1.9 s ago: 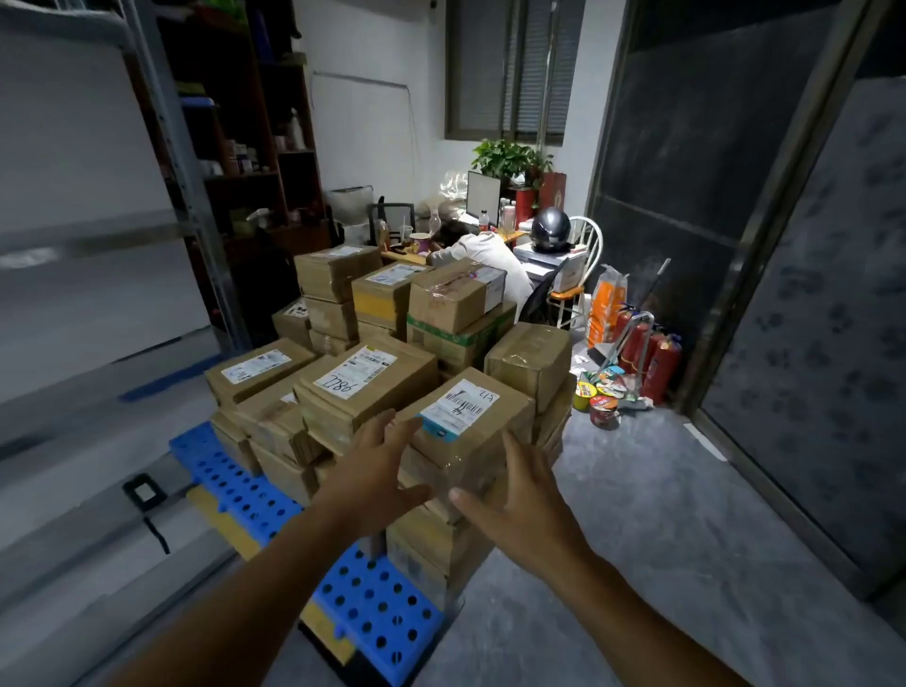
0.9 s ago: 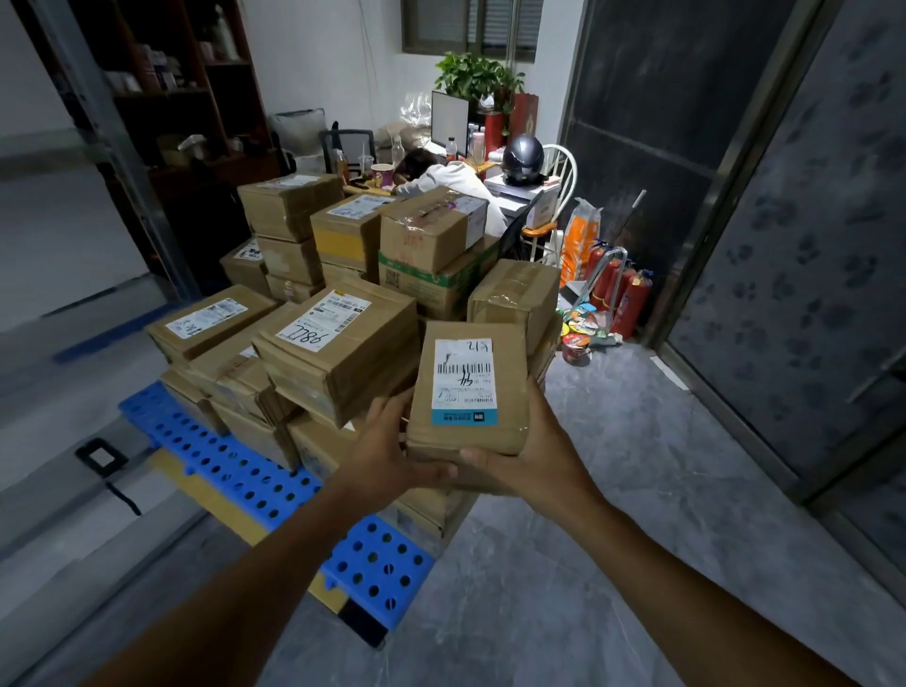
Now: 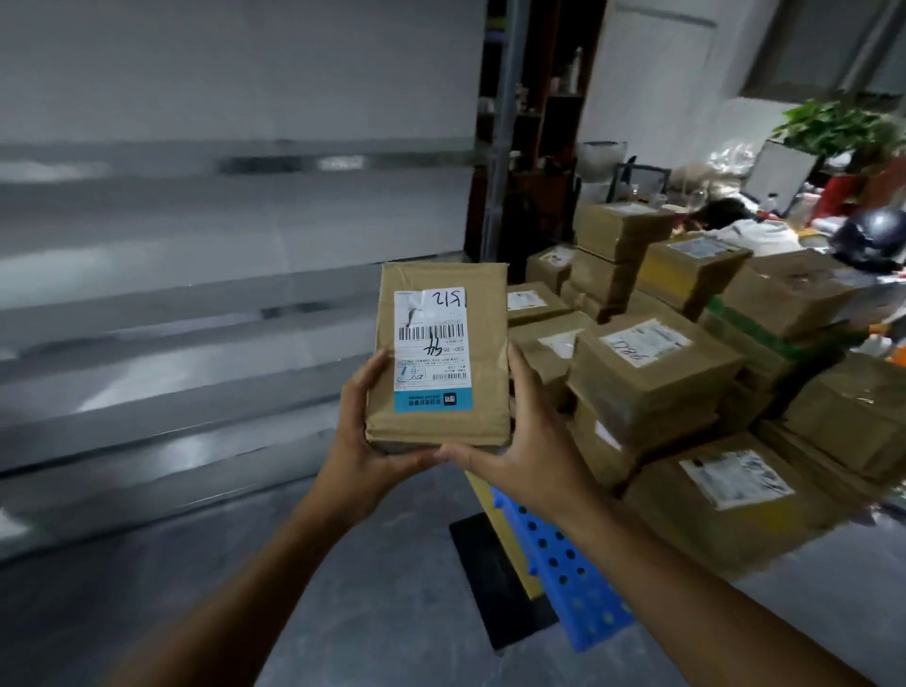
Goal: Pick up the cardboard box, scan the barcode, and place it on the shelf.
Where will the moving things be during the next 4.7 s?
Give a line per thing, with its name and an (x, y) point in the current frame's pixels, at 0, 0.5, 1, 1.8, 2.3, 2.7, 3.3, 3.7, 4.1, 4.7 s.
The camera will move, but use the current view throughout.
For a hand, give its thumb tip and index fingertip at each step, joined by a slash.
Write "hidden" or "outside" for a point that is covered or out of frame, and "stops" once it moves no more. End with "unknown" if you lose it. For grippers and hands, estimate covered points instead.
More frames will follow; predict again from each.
cardboard box with blue-striped label: (440, 356) (233, 350) (295, 343) (313, 365) (280, 358) (214, 359) (89, 375) (55, 392) (53, 407) outside
black barcode scanner with strap: (380, 370) (380, 370) (380, 370) (376, 370) (345, 374) (271, 345) (174, 361) (167, 370) (179, 371) (69, 324)
left hand: (446, 453)/(389, 351) (238, 412)/(214, 360) (297, 378)/(280, 354) (314, 394)/(298, 375) (287, 388)/(264, 372) (224, 403)/(199, 373) (119, 435)/(70, 392) (102, 450)/(41, 411) (98, 463)/(39, 430) outside
right hand: (440, 449)/(507, 334) (254, 390)/(287, 336) (353, 345)/(365, 345) (367, 376)/(382, 358) (334, 366)/(336, 368) (265, 344)/(261, 340) (166, 362)/(164, 360) (163, 376)/(153, 368) (175, 375)/(168, 371) (58, 351)/(59, 309)

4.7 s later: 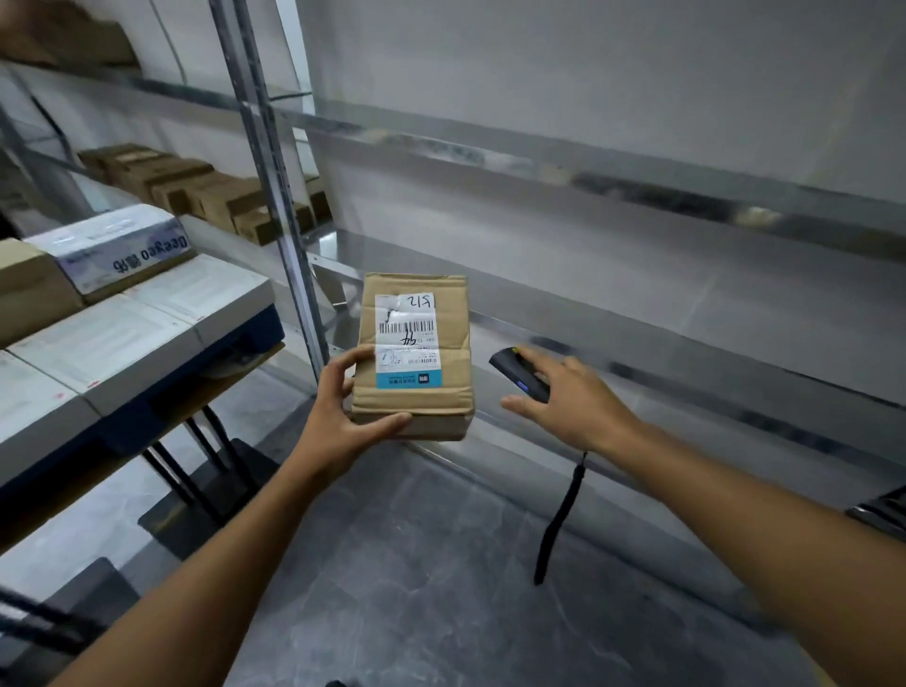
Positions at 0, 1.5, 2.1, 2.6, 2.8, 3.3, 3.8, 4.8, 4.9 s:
cardboard box with blue-striped label: (413, 354) (303, 84) stops
black barcode scanner with strap: (521, 374) (334, 94) (363, 132) (522, 341) (640, 557) hidden hidden hidden hidden
left hand: (408, 421)/(372, 351) (293, 93)/(262, 48) (320, 137)/(309, 101) (463, 306)/(499, 269) (566, 485)/(626, 438) outside unknown
right hand: (500, 400)/(516, 346) (311, 98)/(328, 71) (339, 130)/(357, 109) (503, 340)/(552, 324) (614, 548)/(696, 550) unknown

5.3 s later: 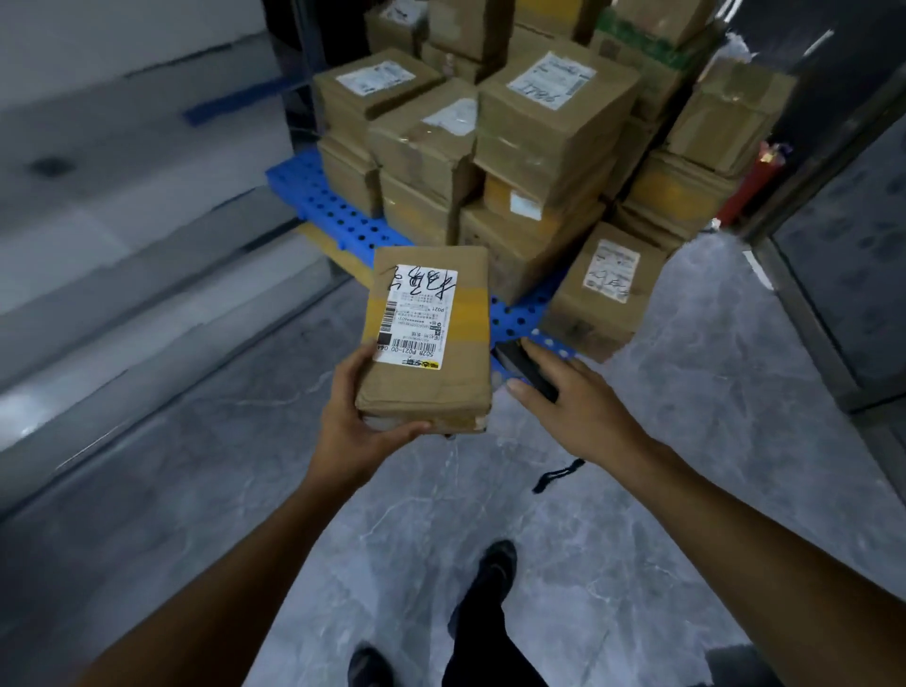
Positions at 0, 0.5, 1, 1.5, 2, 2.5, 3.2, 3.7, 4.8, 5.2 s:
cardboard box with yellow tape band: (428, 337) (110, 396) outside outside hidden hidden hidden hidden hidden hidden
black barcode scanner with strap: (525, 370) (204, 382) (69, 364) outside hidden hidden hidden outside (362, 351) (559, 348)
left hand: (431, 429)/(379, 345) (127, 502)/(21, 435) outside outside unknown
right hand: (513, 380)/(526, 333) (196, 401)/(172, 344) (60, 378)/(28, 347) outside unknown

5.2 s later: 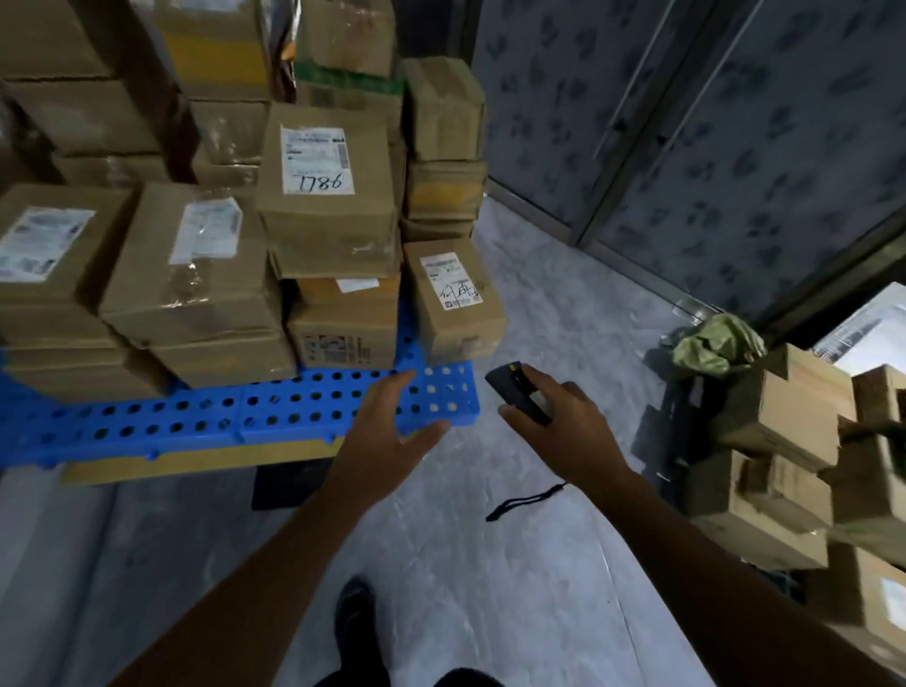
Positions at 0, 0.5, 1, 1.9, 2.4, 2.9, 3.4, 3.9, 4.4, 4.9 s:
cardboard box with handwritten characters on label: (454, 299) (456, 287) (458, 288) (423, 548) hidden hidden hidden hidden hidden hidden
black barcode scanner with strap: (520, 394) (523, 290) (521, 263) (485, 472) outside hidden hidden hidden hidden (68, 506)
left hand: (442, 417)/(411, 366) (481, 341)/(440, 300) (479, 337)/(442, 309) (493, 605)/(404, 595) unknown
right hand: (504, 408)/(521, 361) (518, 303)/(512, 276) (524, 267)/(510, 253) (484, 494)/(457, 460) outside unknown

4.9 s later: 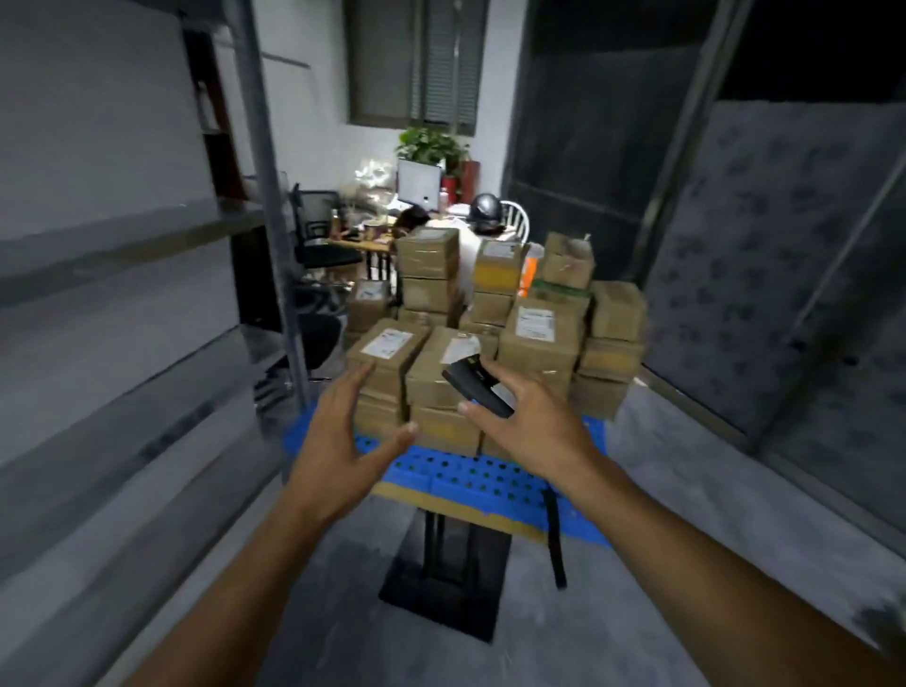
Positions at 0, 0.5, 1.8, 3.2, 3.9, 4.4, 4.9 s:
cardboard box marked 7786: (538, 340) (538, 340) (505, 334) hidden hidden hidden hidden
black barcode scanner with strap: (480, 385) (612, 367) (572, 339) outside hidden hidden outside
left hand: (414, 424)/(375, 358) (546, 374)/(516, 323) (522, 386)/(483, 346) unknown
right hand: (461, 399)/(485, 348) (598, 371)/(618, 349) (571, 345)/(557, 320) outside unknown

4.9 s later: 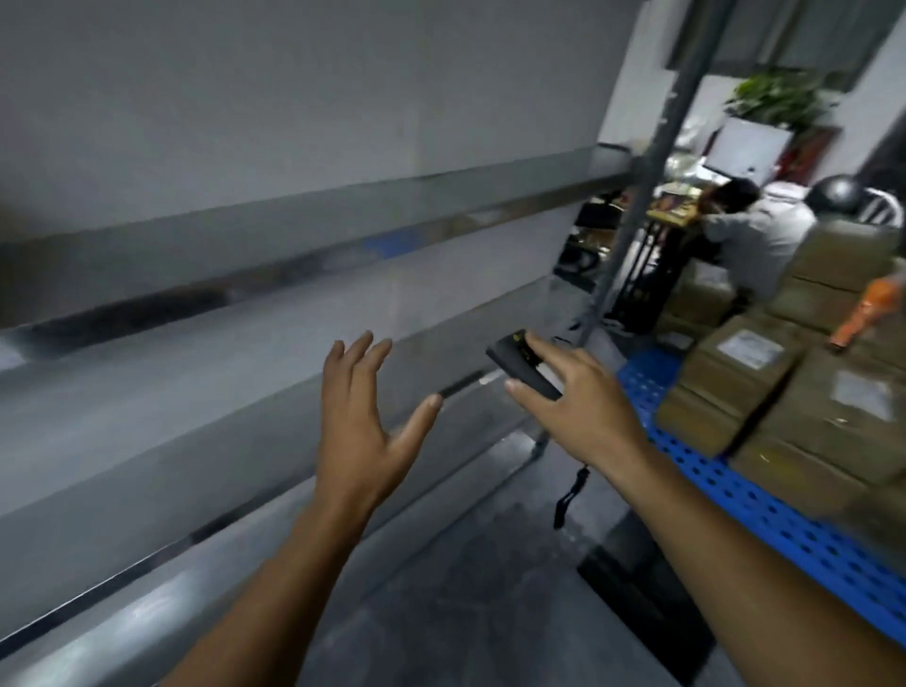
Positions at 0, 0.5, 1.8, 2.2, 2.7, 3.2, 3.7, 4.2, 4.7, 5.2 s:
small cardboard box with orange tape: outside outside outside outside outside (764, 430) (474, 410) (166, 274) (36, 237) outside
black barcode scanner with strap: (525, 365) outside outside outside outside (820, 428) (549, 371) (320, 254) (207, 222) (216, 226)
left hand: (434, 397)/(389, 338) (895, 480)/(852, 418) outside outside outside (795, 496)/(718, 441) (520, 475)/(374, 438) (223, 321)/outside (178, 287)/(47, 240) (157, 290)/(9, 241)
right hand: (510, 379)/(531, 328) outside outside outside outside (823, 441)/(792, 402) (547, 391)/(524, 331) (309, 264)/(297, 215) (197, 232)/(187, 191) (202, 235)/(202, 193)

